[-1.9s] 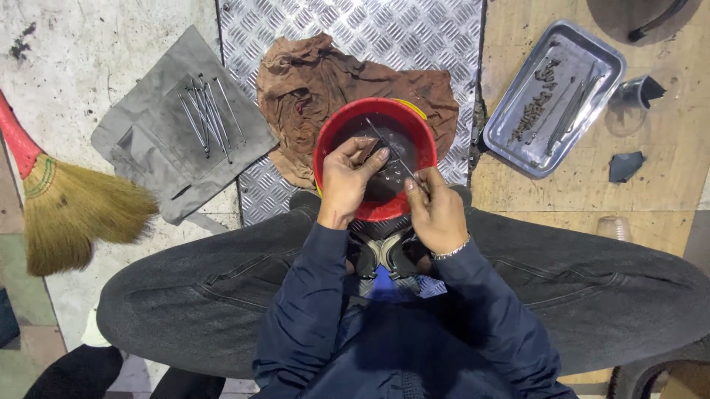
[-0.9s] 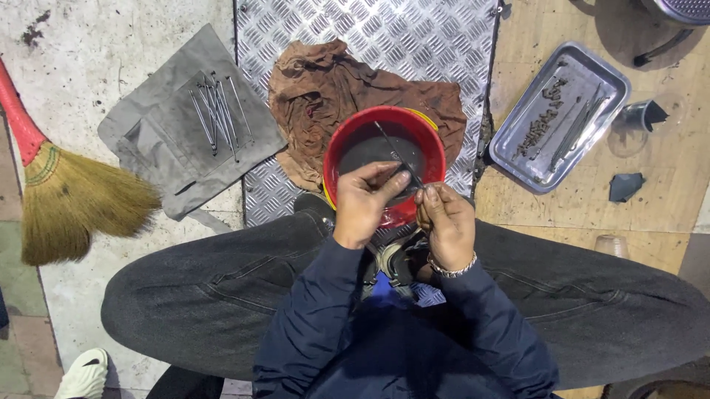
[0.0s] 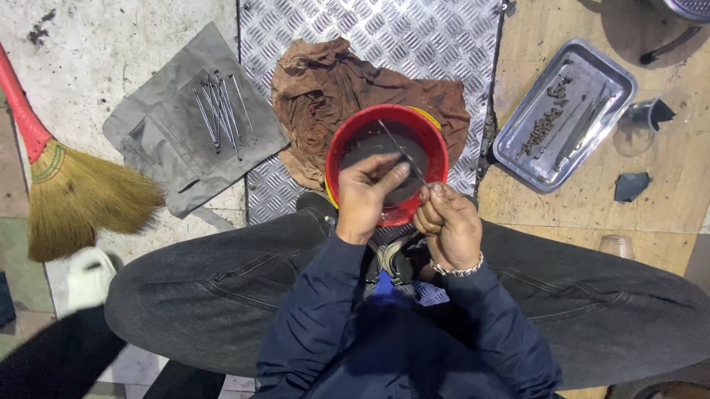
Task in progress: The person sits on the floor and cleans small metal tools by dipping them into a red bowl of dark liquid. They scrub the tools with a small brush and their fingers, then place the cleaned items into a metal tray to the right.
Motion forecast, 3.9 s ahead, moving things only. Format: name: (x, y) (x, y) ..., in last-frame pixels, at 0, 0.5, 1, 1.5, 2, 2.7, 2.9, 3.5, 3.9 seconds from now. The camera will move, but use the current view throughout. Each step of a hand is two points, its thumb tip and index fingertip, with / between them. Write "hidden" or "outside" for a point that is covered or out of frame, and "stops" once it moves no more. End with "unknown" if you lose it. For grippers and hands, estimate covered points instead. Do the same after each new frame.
thin metal spoke: (404, 154) (393, 163) (399, 160) (395, 165) (397, 160) (394, 164) (401, 152) (403, 153) (395, 159)
folded dark sandpaper piece: (402, 170) (372, 153) (389, 166) (373, 156) (382, 163) (374, 158) (403, 173) (405, 174) (379, 155)
left hand: (409, 171)/(400, 156) (375, 151)/(367, 140) (395, 166)/(388, 155) (379, 153)/(370, 143) (390, 160)/(381, 148) (383, 155)/(375, 141) (410, 172)/(401, 158) (409, 173)/(401, 158) (386, 154)/(379, 141)
right hand: (436, 186)/(422, 195) (415, 190)/(412, 187) (425, 183)/(419, 185) (421, 189)/(415, 181) (420, 186)/(415, 179) (417, 189)/(408, 194) (425, 184)/(411, 190) (430, 182)/(418, 193) (427, 186)/(421, 198)

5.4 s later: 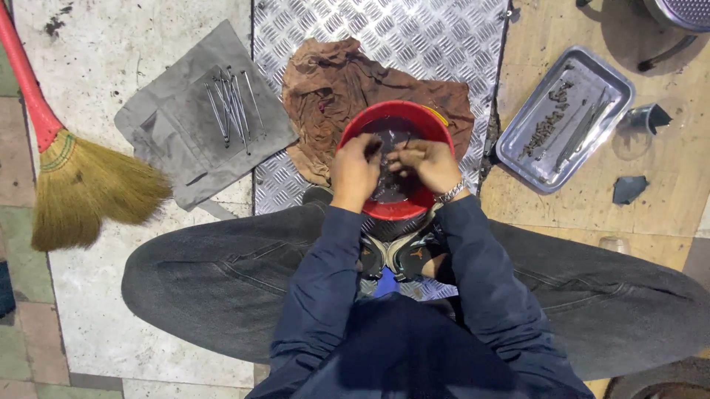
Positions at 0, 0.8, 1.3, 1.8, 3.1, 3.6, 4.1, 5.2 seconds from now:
folded dark sandpaper piece: (374, 147) (362, 129) (366, 128) (379, 131) (384, 148) (380, 149) (392, 157) (403, 161)
left hand: (376, 157)/(377, 142) (362, 123)/(355, 113) (363, 124)/(358, 115) (385, 133)/(373, 118) (381, 144)/(380, 141) (377, 141)/(377, 136) (393, 146)/(390, 144) (401, 151)/(399, 152)
right hand: (402, 154)/(399, 148) (407, 148)/(394, 135) (393, 157)/(386, 157) (400, 154)/(400, 149) (416, 169)/(413, 169) (414, 170)/(410, 172) (419, 168)/(415, 169) (420, 166)/(418, 167)

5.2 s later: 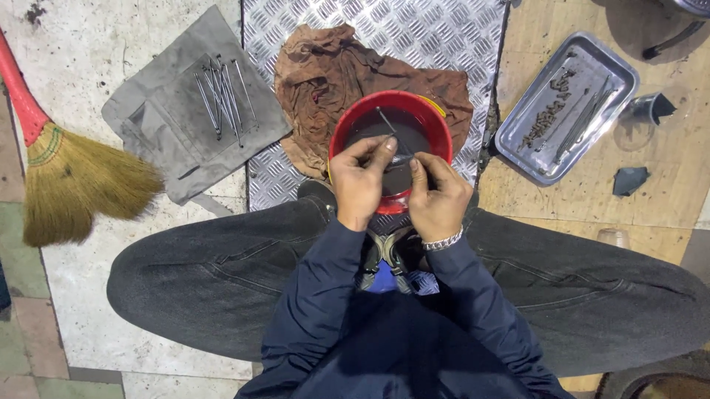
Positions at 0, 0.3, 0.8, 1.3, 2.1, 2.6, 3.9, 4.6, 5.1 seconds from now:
thin metal spoke: (399, 140) (398, 140) (393, 150) (400, 140) (401, 152) (402, 151) (404, 135) (408, 141) (413, 146)
folded dark sandpaper piece: (397, 155) (395, 156) (373, 144) (397, 156) (379, 147) (387, 150) (408, 154) (395, 156) (399, 156)
left hand: (395, 145)/(393, 145) (394, 145)/(392, 143) (371, 134)/(368, 131) (395, 148)/(392, 145) (379, 136)/(377, 133) (388, 140)/(385, 137) (402, 151)/(400, 143) (400, 167)/(408, 149) (401, 166)/(406, 149)
right hand: (415, 161)/(412, 162) (413, 162)/(410, 163) (407, 167)/(403, 170) (416, 163)/(412, 163) (416, 169)/(414, 172) (418, 167)/(416, 171) (438, 144)/(416, 133) (407, 150)/(402, 140) (421, 139)/(416, 133)

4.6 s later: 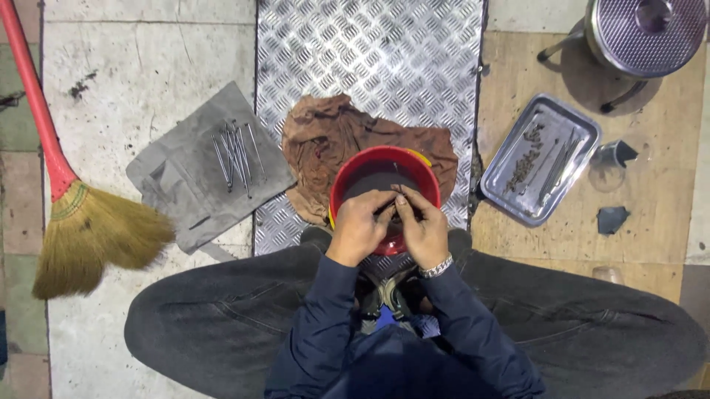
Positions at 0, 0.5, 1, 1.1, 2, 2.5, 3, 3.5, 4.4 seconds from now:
thin metal spoke: (399, 191) (404, 195) (412, 199) (405, 196) (406, 189) (402, 196) (401, 185) (403, 191) (390, 207)
folded dark sandpaper piece: (388, 204) (392, 203) (382, 203) (382, 202) (369, 177) (366, 175) (403, 201) (377, 197) (384, 205)
left hand: (394, 213)/(399, 197) (395, 213)/(398, 197) (374, 206)/(379, 194) (373, 210)/(376, 196) (368, 182)/(351, 166) (368, 178)/(359, 165) (409, 206)/(397, 192) (393, 198)/(382, 183) (377, 213)/(382, 198)
right hand: (399, 199)/(395, 190) (411, 189)/(406, 184) (422, 192)/(419, 188) (416, 197)/(413, 192) (431, 210)/(430, 201) (427, 210)/(423, 201) (429, 204)/(428, 210) (442, 200)/(433, 222) (398, 209)/(403, 199)

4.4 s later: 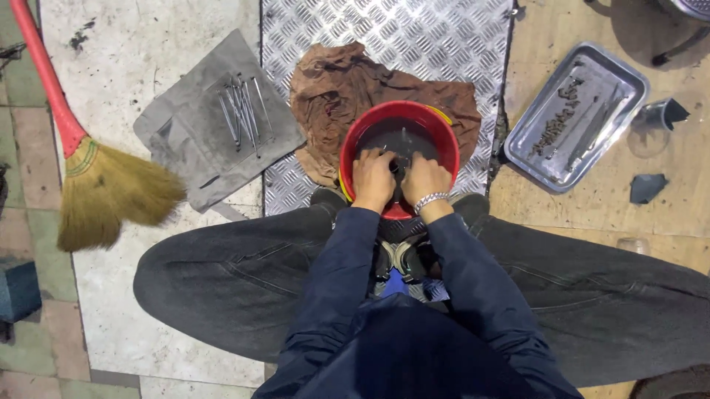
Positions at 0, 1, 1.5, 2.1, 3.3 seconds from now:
thin metal spoke: (402, 168) (412, 158) (419, 152) (429, 152) (450, 136)
folded dark sandpaper piece: (396, 167) (295, 102) (303, 102) stops
left hand: (388, 175)/(394, 159) (289, 105)/(271, 104) (377, 133)/(381, 129) (399, 191)/(395, 188) (394, 164)/(398, 156)
right hand: (410, 171)/(416, 161) (430, 155)/(434, 148) (442, 149)/(445, 148) (456, 157)/(456, 152) (473, 141)/(472, 135)

